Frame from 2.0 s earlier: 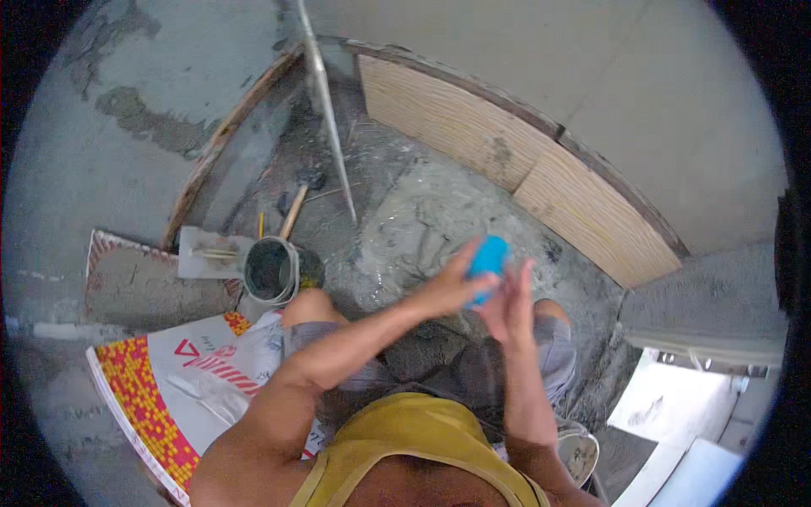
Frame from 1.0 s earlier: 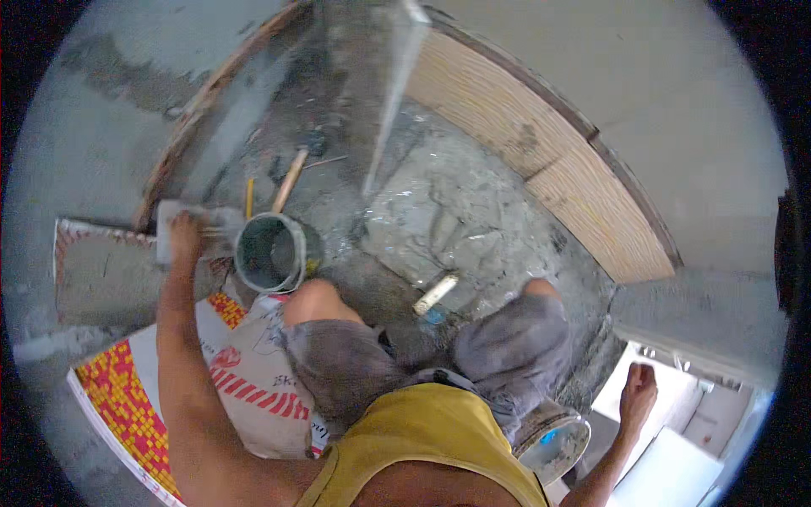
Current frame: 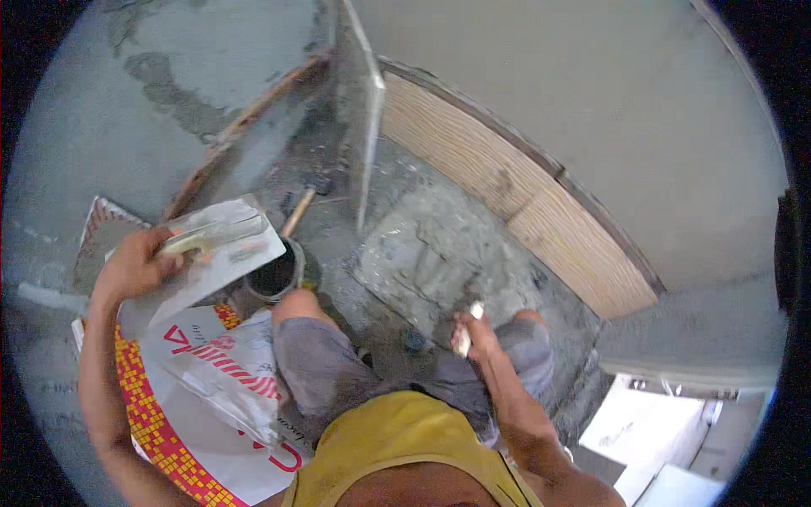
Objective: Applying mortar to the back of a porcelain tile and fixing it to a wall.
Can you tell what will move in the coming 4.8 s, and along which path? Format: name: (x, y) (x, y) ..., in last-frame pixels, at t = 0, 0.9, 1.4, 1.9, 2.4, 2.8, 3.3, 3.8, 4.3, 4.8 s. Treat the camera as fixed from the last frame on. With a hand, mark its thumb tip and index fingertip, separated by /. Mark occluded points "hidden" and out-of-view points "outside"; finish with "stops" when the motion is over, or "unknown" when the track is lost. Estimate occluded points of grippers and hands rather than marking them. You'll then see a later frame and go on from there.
pointed trowel with pale handle: (476, 305) (500, 317) (485, 337) (462, 338) (477, 312) (486, 285) (501, 291) (508, 296) (409, 292) (409, 292)
rectangular steel trowel: (203, 257) (471, 278) (437, 258) (435, 297) (437, 294) (218, 317) (203, 305) (210, 303) (201, 307) (201, 307)
small plastic bucket: (279, 271) (279, 271) (279, 271) (279, 271) (279, 271) (279, 271) (279, 271) (279, 271) (279, 271) (289, 223)
left hand: (178, 265)/(172, 248) (456, 300)/(448, 251) (439, 283)/(430, 259) (427, 261)/(443, 268) (432, 266)/(429, 264) (224, 279)/(218, 251) (217, 305)/(212, 292) (211, 305)/(203, 296) (249, 280)/(244, 279) (263, 235)/(262, 228)
right hand: (463, 312)/(463, 313) (487, 325)/(492, 330) (480, 345)/(480, 351) (451, 361)/(458, 349) (459, 318)/(458, 319) (475, 286)/(473, 289) (497, 299)/(501, 306) (503, 310)/(504, 304) (431, 170)/(445, 151) (361, 98)/(387, 108)

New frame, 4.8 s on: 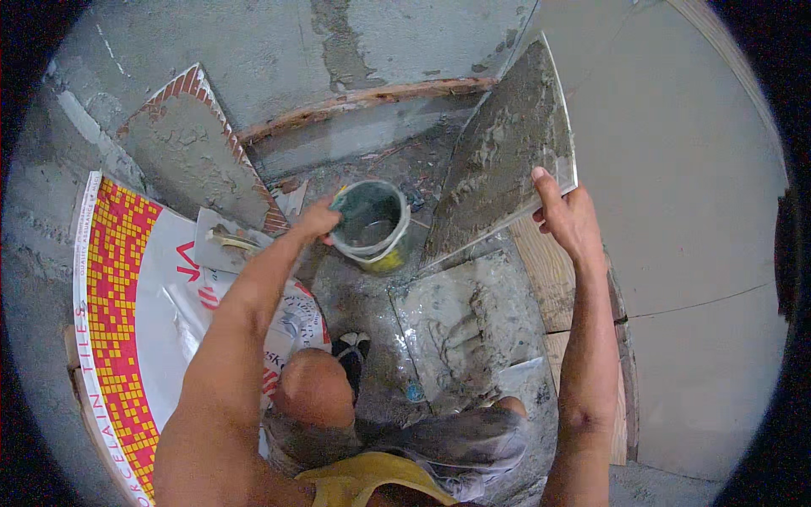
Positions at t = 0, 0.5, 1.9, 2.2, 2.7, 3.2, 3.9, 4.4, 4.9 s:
small plastic bucket: (370, 223) (399, 219) (399, 219) (399, 219) hidden hidden hidden hidden hidden
large square porcelain tile: (507, 157) (508, 155) (571, 230) (584, 254) (501, 238) (411, 267) (404, 244) (401, 243) (397, 237)
left hand: (333, 216)/(334, 207) (355, 243)/(362, 247) (458, 295)/(475, 285) (452, 345)/(472, 334) (353, 316)/(363, 291) (302, 307)/(308, 285) (320, 312)/(327, 301) (289, 291)/(302, 277) unknown
right hand: (536, 167)/(541, 186) (588, 102)/(570, 134) (643, 261)/(639, 266) (698, 365)/(688, 347) (648, 329)/(630, 313) (527, 318)/(518, 315) (484, 327)/(475, 319) (472, 325)/(458, 313) (507, 324)/(498, 332)

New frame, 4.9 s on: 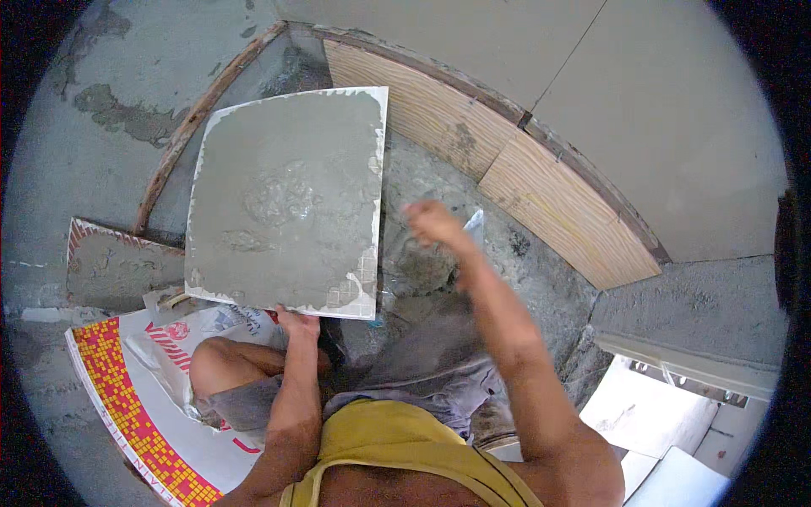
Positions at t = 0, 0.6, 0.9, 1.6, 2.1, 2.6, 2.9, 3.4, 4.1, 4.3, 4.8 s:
pointed trowel with pale handle: (473, 234) (469, 261) (480, 313) (486, 266) (292, 156) (260, 148) (265, 142) (274, 149) (337, 154) (290, 152) (334, 145)
large square porcelain tile: (292, 198) (292, 195) (289, 197) (301, 200) (287, 206) (291, 208) (294, 206) (297, 201) (300, 196) (279, 211) (297, 196)
right hand: (415, 206)/(417, 219) (459, 284)/(472, 284) (463, 332)/(474, 324) (485, 287)/(485, 284) (308, 163)/(324, 165) (275, 140)/(286, 123) (275, 130)/(296, 116) (278, 146)/(311, 139) (340, 146)/(374, 161) (310, 140)/(348, 146) (336, 149)/(364, 163)

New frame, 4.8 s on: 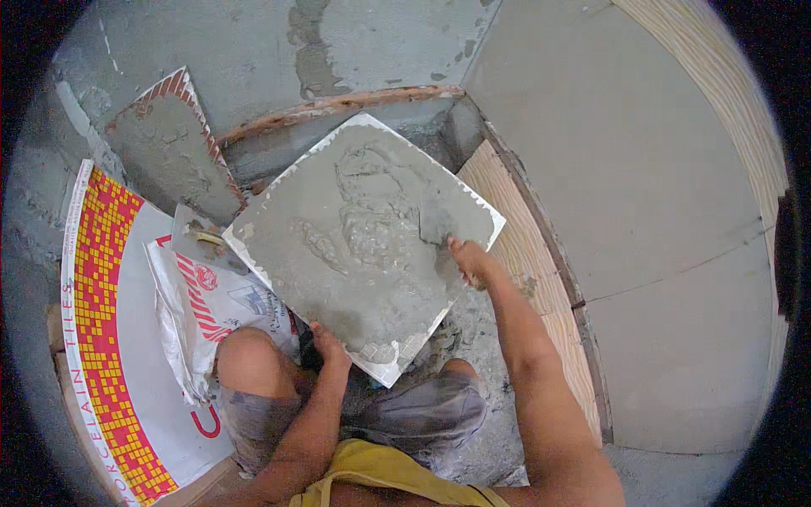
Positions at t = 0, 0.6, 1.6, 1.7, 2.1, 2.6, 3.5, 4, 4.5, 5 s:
pointed trowel with pale handle: (445, 234) (509, 349) (441, 371) (445, 374) (513, 344) (478, 231) (472, 233) (449, 291) (437, 310) (428, 343)
right hand: (445, 239)/(454, 263) (504, 366)/(510, 364) (432, 378)/(429, 375) (440, 383)/(437, 381) (511, 364)/(515, 368) (471, 268)/(488, 258) (479, 245)/(482, 256) (470, 308)/(480, 321) (443, 324)/(452, 337) (449, 354)/(461, 345)

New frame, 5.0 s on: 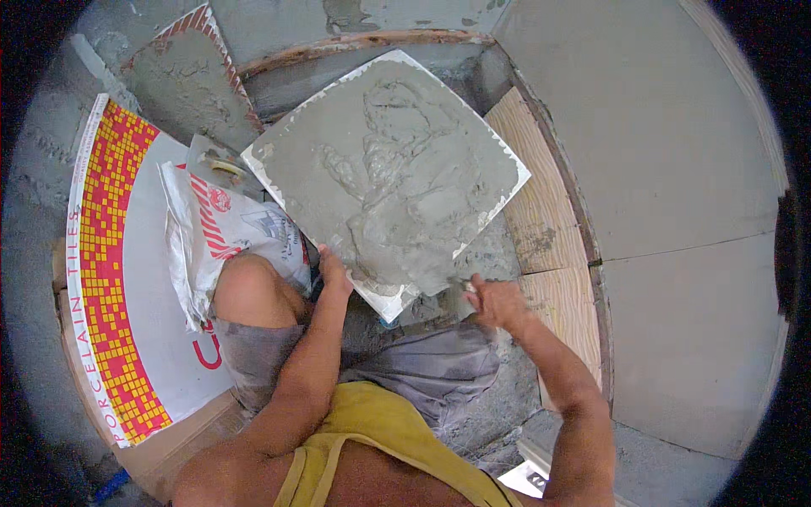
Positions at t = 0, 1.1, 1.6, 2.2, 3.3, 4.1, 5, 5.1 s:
pointed trowel with pale handle: (446, 279) (496, 237) (493, 312) (481, 292) hidden (450, 164) (396, 117) (404, 122)
left hand: (321, 244)/(339, 242) (308, 240)/(326, 235) (312, 238)/(328, 237) (307, 237)/(319, 238) (320, 237)/(336, 235) (333, 244)/(344, 245) stops
right hand: (466, 292)/(479, 285) (503, 255)/(502, 263) (500, 328)/(507, 327) (486, 318)/(492, 309) (461, 332)/(461, 323) (479, 195)/(483, 194) (402, 124)/(417, 117) (412, 121)/(430, 123)

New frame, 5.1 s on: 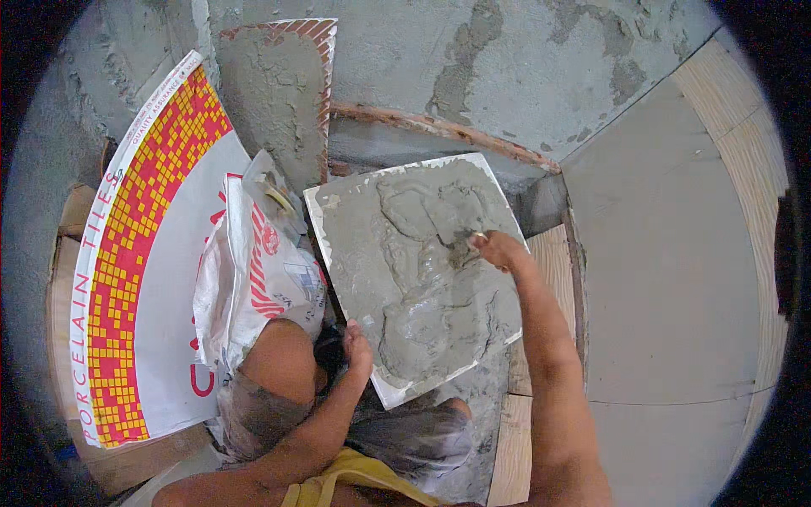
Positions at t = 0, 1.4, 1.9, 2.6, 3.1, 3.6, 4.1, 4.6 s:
pointed trowel with pale handle: (466, 232) (489, 286) (497, 226) (500, 208) (507, 275) (517, 283) (472, 273) (411, 230)
right hand: (476, 236)/(488, 241) (507, 302)/(518, 298) (511, 237)/(519, 231) (505, 223)/(513, 230) (505, 294)/(512, 293) (520, 294)/(525, 307) (480, 270)/(462, 281) (418, 230)/(414, 249)

